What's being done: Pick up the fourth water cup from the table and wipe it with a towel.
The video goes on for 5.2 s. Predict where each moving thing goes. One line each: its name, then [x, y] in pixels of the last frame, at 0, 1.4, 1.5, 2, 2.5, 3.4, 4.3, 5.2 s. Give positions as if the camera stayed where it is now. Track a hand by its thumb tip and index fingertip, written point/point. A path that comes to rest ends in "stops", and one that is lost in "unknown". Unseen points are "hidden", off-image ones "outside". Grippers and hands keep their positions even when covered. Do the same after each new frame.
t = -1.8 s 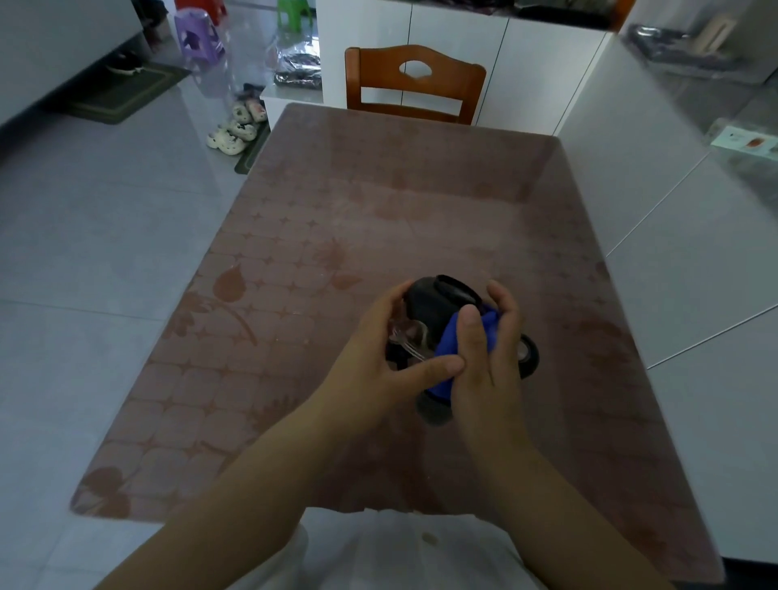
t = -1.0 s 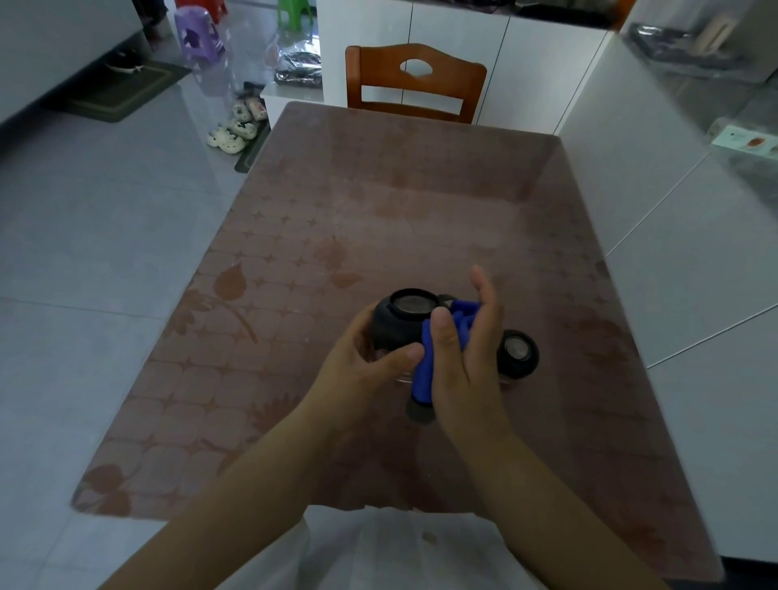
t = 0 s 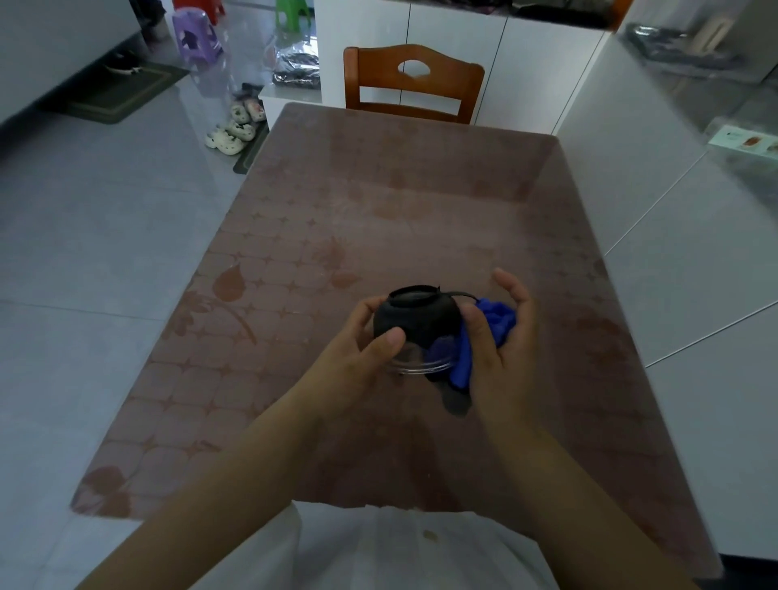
clear cup with black lid: [418, 327] [408, 338] [410, 342] [427, 335] [417, 341] [413, 358] [411, 335] [412, 332]
blue and gray towel: [467, 348] [438, 348] [448, 353] [454, 366] [460, 365] [470, 357] [437, 355] [448, 356]
left hand: [419, 335]/[407, 304] [436, 380]/[421, 310] [442, 386]/[420, 311] [426, 355]/[401, 285] [428, 377]/[412, 302] [420, 389]/[413, 318] [426, 351]/[420, 315] [456, 364]/[419, 311]
right hand: [469, 305]/[487, 272] [434, 294]/[447, 271] [455, 291]/[458, 273] [482, 306]/[467, 294] [476, 291]/[466, 284] [473, 299]/[465, 282] [445, 301]/[448, 279] [469, 309]/[474, 297]

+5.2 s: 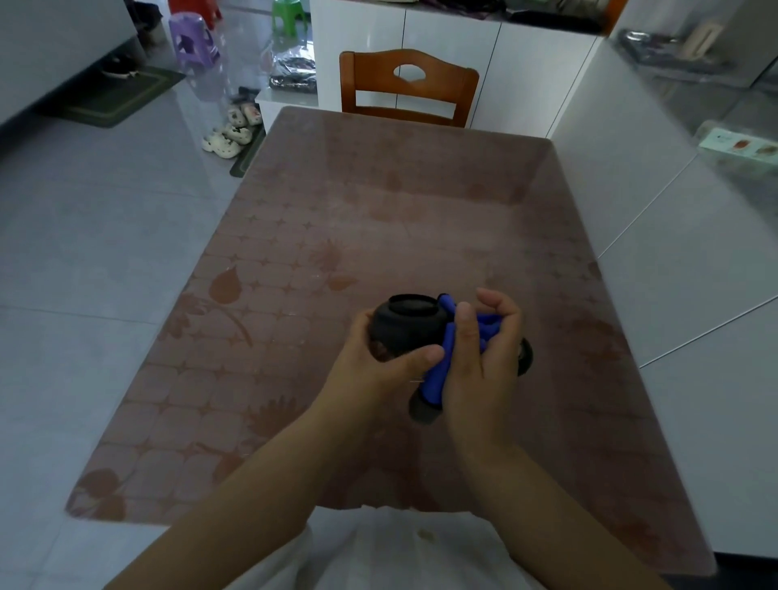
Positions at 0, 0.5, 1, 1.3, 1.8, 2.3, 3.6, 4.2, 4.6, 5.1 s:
clear cup with black lid: [407, 332] [408, 332] [412, 331] [405, 338] [405, 337] [397, 316] [434, 347] [428, 335] [424, 332] [416, 370]
blue and gray towel: [442, 355] [453, 341] [452, 346] [451, 343] [440, 351] [489, 346] [477, 352] [463, 340] [457, 378] [450, 368]
left hand: [450, 363]/[414, 311] [422, 348]/[421, 315] [406, 327]/[411, 309] [417, 352]/[420, 320] [429, 348]/[430, 313] [391, 328]/[424, 306] [415, 324]/[417, 322] [486, 394]/[438, 304] [444, 367]/[435, 302] [446, 426]/[443, 310]
right hand: [463, 309]/[468, 297] [478, 284]/[463, 277] [459, 284]/[454, 269] [447, 295]/[463, 265] [423, 284]/[428, 265] [523, 273]/[502, 276] [492, 287]/[447, 281] [484, 290]/[476, 284] [473, 289]/[465, 292] [421, 297]/[422, 265]

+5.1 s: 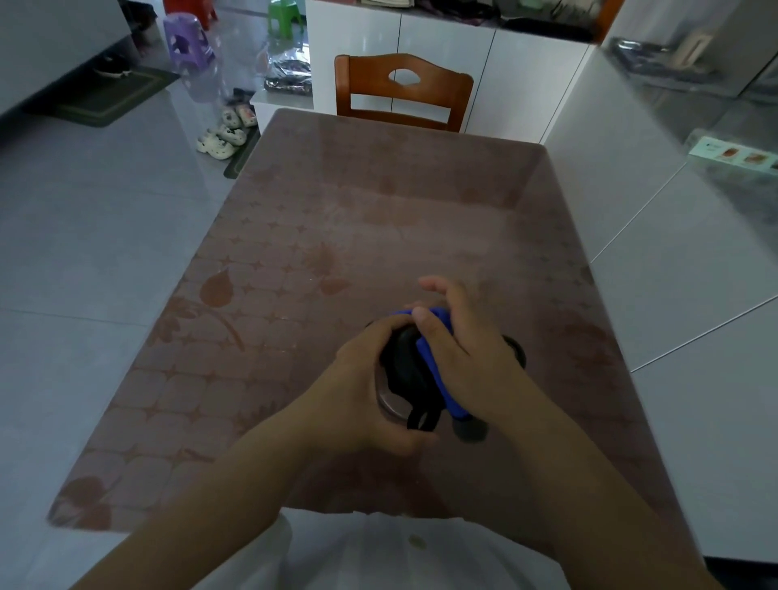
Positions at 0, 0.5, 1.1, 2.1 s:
clear cup with black lid: [407, 377] [413, 393] [412, 371] [304, 360]
blue and gray towel: [441, 375] [450, 380] [452, 387] [452, 448]
left hand: [436, 434]/[434, 317] [425, 459]/[428, 338] [430, 411]/[418, 338] [331, 382]/[281, 344]
right hand: [413, 303]/[413, 271] [417, 313]/[406, 278] [463, 311]/[441, 308] [459, 399]/[460, 389]

